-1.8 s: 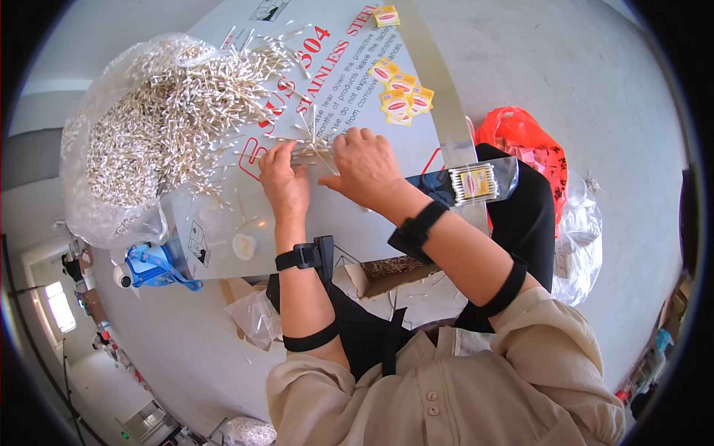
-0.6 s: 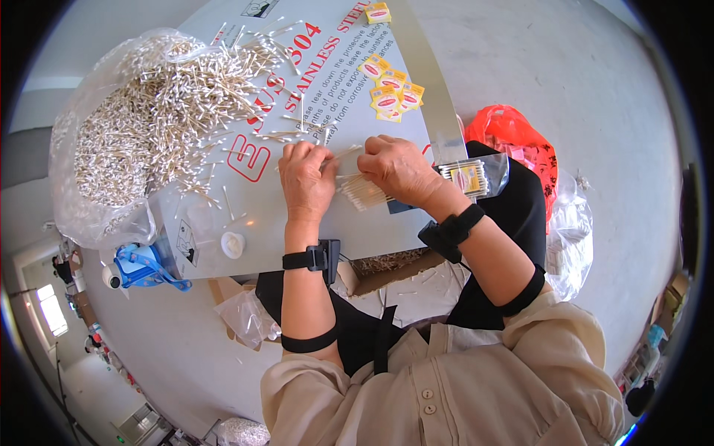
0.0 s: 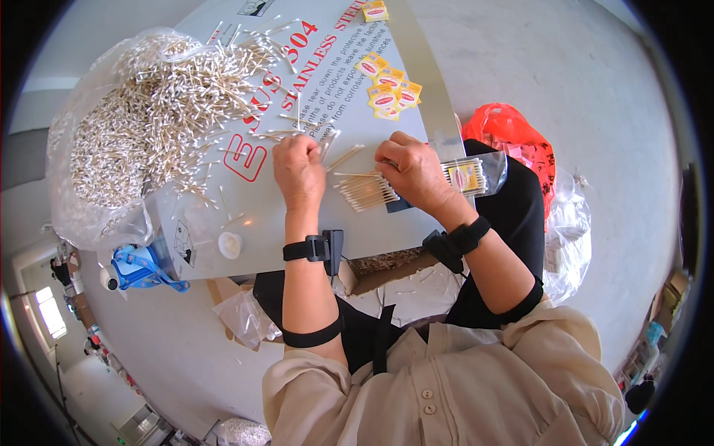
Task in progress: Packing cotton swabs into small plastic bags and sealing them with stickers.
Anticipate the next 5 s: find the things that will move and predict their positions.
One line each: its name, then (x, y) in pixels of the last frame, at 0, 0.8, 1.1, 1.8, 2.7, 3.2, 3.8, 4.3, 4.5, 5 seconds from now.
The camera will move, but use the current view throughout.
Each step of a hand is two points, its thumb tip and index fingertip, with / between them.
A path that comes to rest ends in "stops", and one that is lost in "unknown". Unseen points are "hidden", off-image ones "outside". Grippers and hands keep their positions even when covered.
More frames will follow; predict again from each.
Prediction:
row of cotton swabs: (367, 191) (358, 181) (364, 179) (370, 178) (371, 189) (379, 185) (388, 182) (393, 178) (393, 178) (378, 184)
left hand: (313, 152)/(312, 150) (327, 165)/(332, 155) (363, 180)/(341, 149) (372, 192)/(355, 159) (341, 167)/(332, 148) (347, 168)/(324, 139) (380, 184)/(357, 142) (394, 193)/(367, 147) (393, 187)/(365, 144) (344, 166)/(327, 135)
right hand: (383, 166)/(384, 162) (379, 173)/(383, 169) (380, 168)/(381, 167) (396, 155)/(388, 144) (406, 166)/(399, 145) (406, 154)/(396, 131) stops

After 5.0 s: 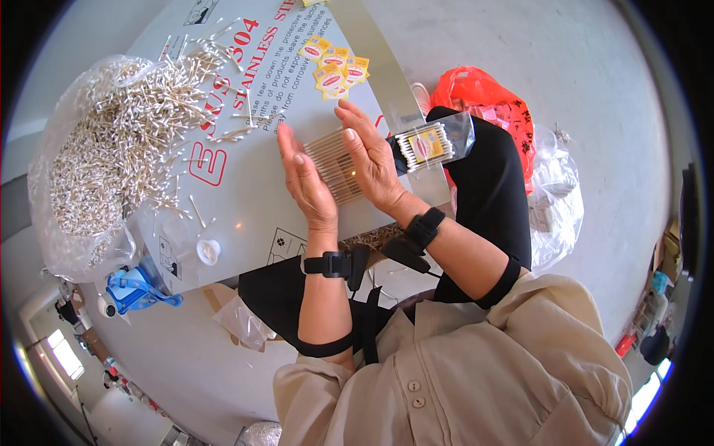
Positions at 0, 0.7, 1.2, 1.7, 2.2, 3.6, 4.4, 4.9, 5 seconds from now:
row of cotton swabs: (334, 167) (341, 165) (340, 161) (340, 161) (341, 162) (351, 175) stops
small row of cotton swabs: hidden hidden hidden hidden hidden (329, 145) (326, 144) (317, 133) (319, 133)
left hand: (298, 154)/(280, 127) (358, 196)/(317, 152) (368, 204)/(334, 161) unknown

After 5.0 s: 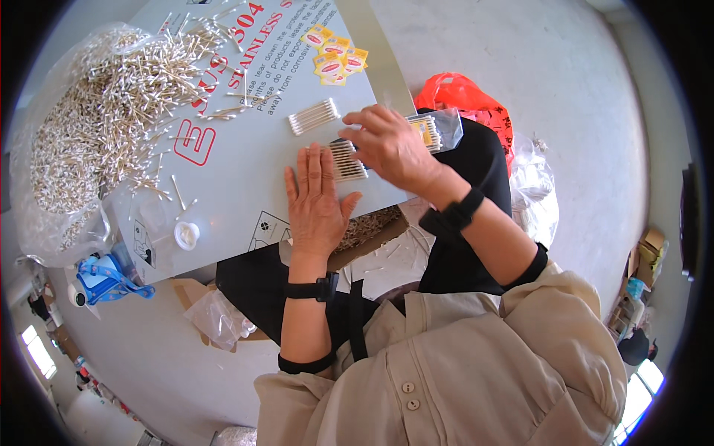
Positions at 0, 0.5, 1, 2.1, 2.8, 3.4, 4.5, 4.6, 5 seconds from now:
row of cotton swabs: (345, 162) (344, 156) (342, 156) (380, 143) (383, 145) (397, 139) hidden hidden hidden
few loose cotton swabs: hidden hidden hidden hidden hidden hidden (237, 112) (230, 115) (239, 147)
left hand: (357, 192)/(326, 149) (359, 189)/(327, 146) (362, 187)/(328, 145) (398, 176)/(366, 132) (392, 167)/(366, 122) (380, 136)/(347, 110) (227, 131)/(222, 114) (217, 128)/(214, 113) (229, 169)/(224, 164)
right hand: (356, 153)/(346, 133) (366, 173)/(348, 149) (355, 210)/(346, 148) unknown

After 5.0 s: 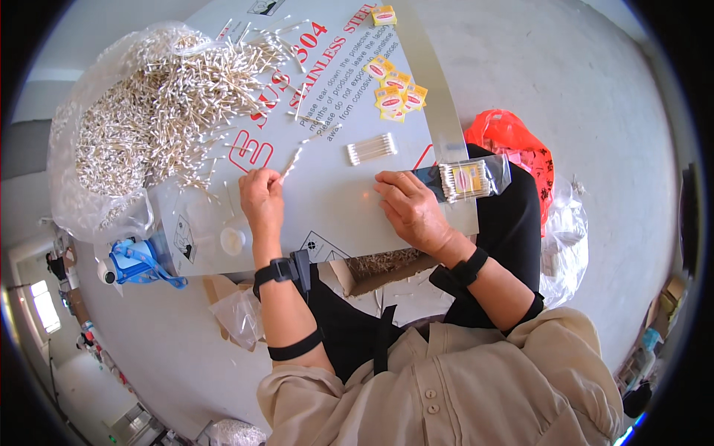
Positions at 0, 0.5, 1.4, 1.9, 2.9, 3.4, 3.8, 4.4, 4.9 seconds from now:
small row of cotton swabs: (371, 149) (371, 149) (371, 149) (371, 149) (371, 149) (371, 149) (371, 149) (369, 151) (379, 170)
few loose cotton swabs: (292, 164) (381, 189) (364, 188) (377, 196) (375, 197) (379, 189) (380, 190) stops
left hand: (280, 183)/(276, 179) (364, 195)/(362, 195) (339, 208)/(336, 203) (342, 196)/(341, 187) (307, 165)/(304, 160) (362, 200)/(355, 171) (358, 191)/(324, 168) (339, 133)/(334, 111) (353, 158)/(345, 134)
right hand: (389, 205)/(380, 187) (408, 193)/(404, 179) (394, 198)/(390, 195) (404, 195)/(401, 188) (400, 189)/(398, 167) (406, 186)/(406, 172) (404, 175)/(400, 152) (386, 127)/(374, 114) (406, 147)/(391, 132)

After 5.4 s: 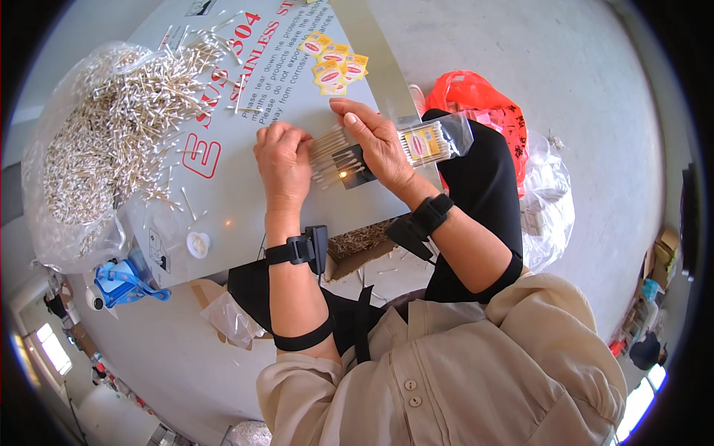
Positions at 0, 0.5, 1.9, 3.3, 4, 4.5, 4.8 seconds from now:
small row of cotton swabs: (331, 151) (332, 157) (341, 168) (347, 166) (336, 167) stops
left hand: (308, 143)/(305, 139) (301, 142)/(290, 121) (314, 163)/(301, 137) (370, 201)/(320, 151) (330, 191)/(312, 174) (273, 168)/(259, 154) (237, 114)/(227, 100)
right hand: (347, 115)/(333, 104) (344, 116)/(330, 106) (362, 141)/(348, 123) (379, 178)/(375, 170) (369, 177)/(370, 174) (369, 170)/(373, 167) (372, 182)/(370, 178)

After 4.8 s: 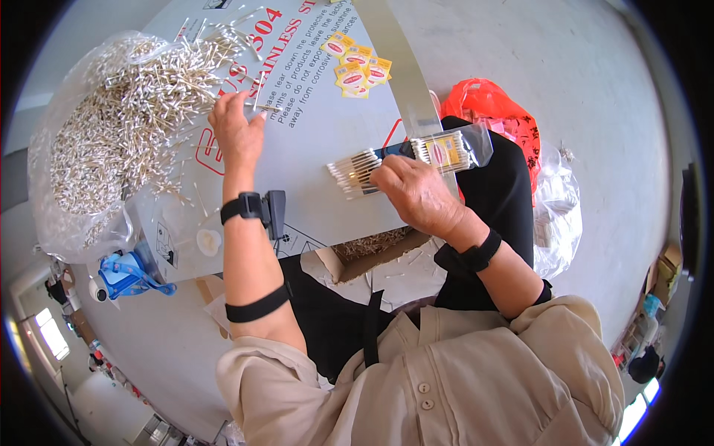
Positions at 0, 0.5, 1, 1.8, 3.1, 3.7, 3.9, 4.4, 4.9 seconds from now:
single cotton swab: hidden (313, 138) (313, 138) (344, 136) (346, 140) hidden hidden hidden hidden
single cotton swab: hidden (291, 120) (309, 132) (343, 133) (344, 139) hidden hidden hidden hidden
left hand: (253, 110)/(243, 96) (290, 127)/(287, 127) (303, 148)/(293, 137) (339, 139)/(332, 137) (336, 175)/(330, 157) (319, 149)/(320, 127) (309, 154)/(305, 131) (323, 151)/(318, 128) (370, 188)/(335, 145)
right hand: (389, 187)/(388, 183) (381, 240)/(382, 232) (388, 244)/(387, 239) (388, 246)/(388, 240) (390, 228)/(388, 223) (365, 143)/(358, 124) (371, 140)/(368, 115) (373, 148)/(369, 125) (385, 144)/(379, 123)

